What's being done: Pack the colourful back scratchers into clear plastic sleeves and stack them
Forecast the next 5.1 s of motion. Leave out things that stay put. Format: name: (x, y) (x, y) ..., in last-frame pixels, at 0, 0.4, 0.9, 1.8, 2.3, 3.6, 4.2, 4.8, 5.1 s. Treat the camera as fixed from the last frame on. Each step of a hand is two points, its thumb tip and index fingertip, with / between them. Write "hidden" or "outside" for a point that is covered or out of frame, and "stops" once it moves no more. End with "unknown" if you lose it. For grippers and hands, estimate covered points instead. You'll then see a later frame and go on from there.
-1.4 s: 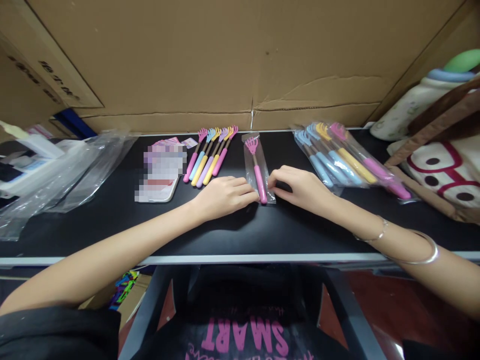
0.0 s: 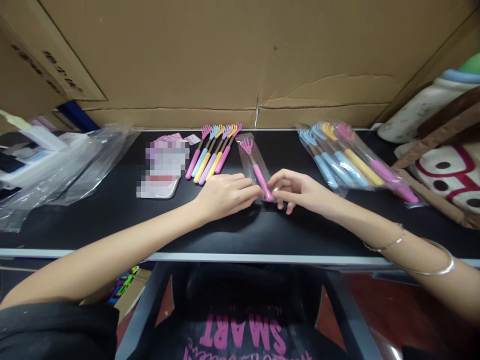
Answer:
left hand: (258, 194)/(258, 194) (262, 198)/(258, 196) (258, 197)/(252, 197) (257, 195)/(252, 196) (258, 197)/(251, 197) (258, 198)/(249, 191) (256, 201)/(242, 189) (253, 201)/(250, 195) (253, 201)/(245, 195)
right hand: (269, 196)/(268, 187) (269, 198)/(270, 190) (271, 198)/(269, 200) (270, 199)/(268, 201) (271, 198)/(268, 199) (275, 203)/(269, 196) (277, 205)/(267, 195) stops

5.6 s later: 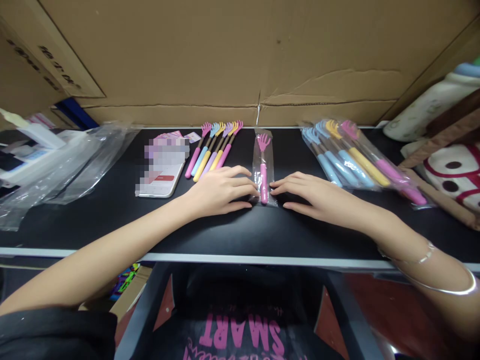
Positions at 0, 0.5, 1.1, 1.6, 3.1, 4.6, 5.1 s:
pink back scratcher in a clear sleeve: (263, 167) (263, 167) (263, 167) (263, 167) (259, 167) (385, 144) (376, 161)
left hand: (254, 203)/(258, 194) (249, 202)/(257, 198) (247, 202)/(252, 200) (256, 201)/(253, 194) (265, 197)/(259, 192) (249, 192)/(252, 198) (250, 193)/(254, 197)
right hand: (282, 204)/(270, 196) (284, 201)/(268, 196) (285, 201)/(270, 196) (276, 206)/(272, 196) (275, 191)/(272, 177) (430, 168)/(449, 153) (415, 176)/(413, 171)

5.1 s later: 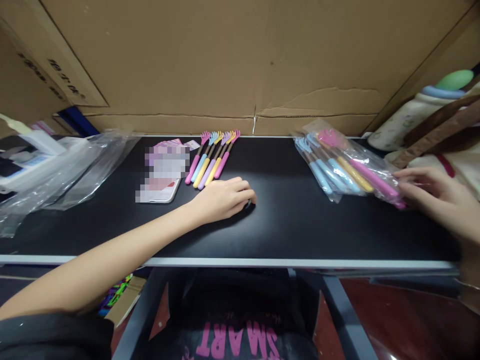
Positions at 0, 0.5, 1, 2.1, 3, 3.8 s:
left hand: (247, 198)/(251, 202) (247, 198)/(252, 201) (247, 198)/(252, 201) (246, 200)/(252, 202) (246, 201)/(252, 203) (209, 172)/(214, 167)
right hand: (394, 182)/(393, 177) (395, 176)/(388, 169) (271, 187)/(268, 192) (269, 196)/(263, 196) stops

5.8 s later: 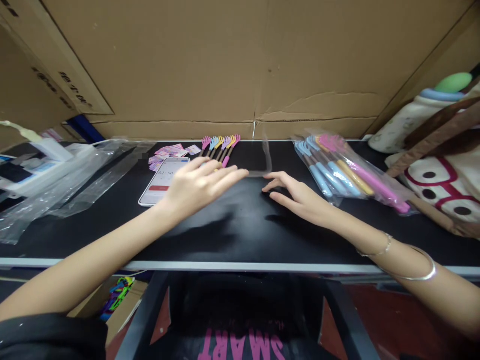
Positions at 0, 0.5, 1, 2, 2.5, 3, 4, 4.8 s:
empty clear plastic sleeve: (259, 170) (271, 181) (268, 202) (267, 201) (269, 199) (268, 199) (268, 197) (264, 198)
left hand: (228, 174)/(242, 171) (263, 219)/(273, 206) (266, 228)/(277, 219) (263, 233)/(276, 213) (263, 234)/(277, 212) (263, 234)/(276, 212) (264, 232)/(276, 208) (263, 230)/(274, 208)
right hand: (269, 193)/(263, 180) (281, 173)/(279, 159) (274, 189)/(264, 184) (274, 197)/(267, 189) (275, 180)/(268, 173) (269, 166)/(264, 158) (260, 171)/(254, 157) (282, 262)/(269, 235)

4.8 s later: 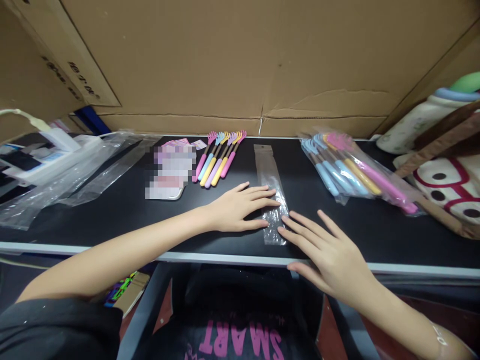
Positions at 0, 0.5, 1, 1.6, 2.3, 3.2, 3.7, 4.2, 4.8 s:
empty clear plastic sleeve: (271, 194) (280, 216) (283, 174) (236, 187) (228, 181) (224, 187) (216, 182) (208, 179) (203, 178)
left hand: (268, 226)/(280, 205) (268, 224)/(282, 201) (243, 165)/(262, 160) (259, 197)/(265, 171) (272, 189)/(275, 174) (262, 186)/(264, 175) (262, 176)/(262, 182) (258, 187)/(252, 176) (252, 184)/(252, 168)
right hand: (287, 257)/(274, 231) (342, 265)/(320, 253) (339, 182)/(328, 186) (287, 184)/(284, 187) (282, 187)/(279, 190) (278, 183)/(282, 188) (283, 180)/(282, 185) (265, 178)/(267, 183) (259, 170)/(262, 171)

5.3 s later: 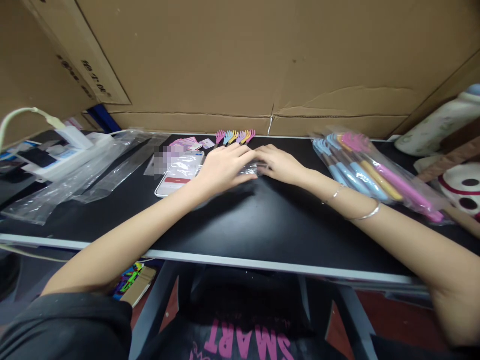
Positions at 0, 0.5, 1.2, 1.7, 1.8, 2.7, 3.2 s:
empty clear plastic sleeve: (203, 165) (201, 164) (204, 167) (212, 171) stops
pink back scratcher: (246, 143) (247, 144) (277, 164) (307, 177) (309, 176) (336, 161) (318, 180)
left hand: (256, 175)/(255, 159) (252, 170)/(252, 154) (253, 174)/(255, 159) (259, 183)/(263, 166) stops
right hand: (258, 168)/(250, 161) (249, 167)/(239, 160) (273, 166)/(273, 168) (297, 169)/(300, 161) (302, 168)/(300, 160) (319, 149)/(316, 162) (303, 176)/(305, 187)

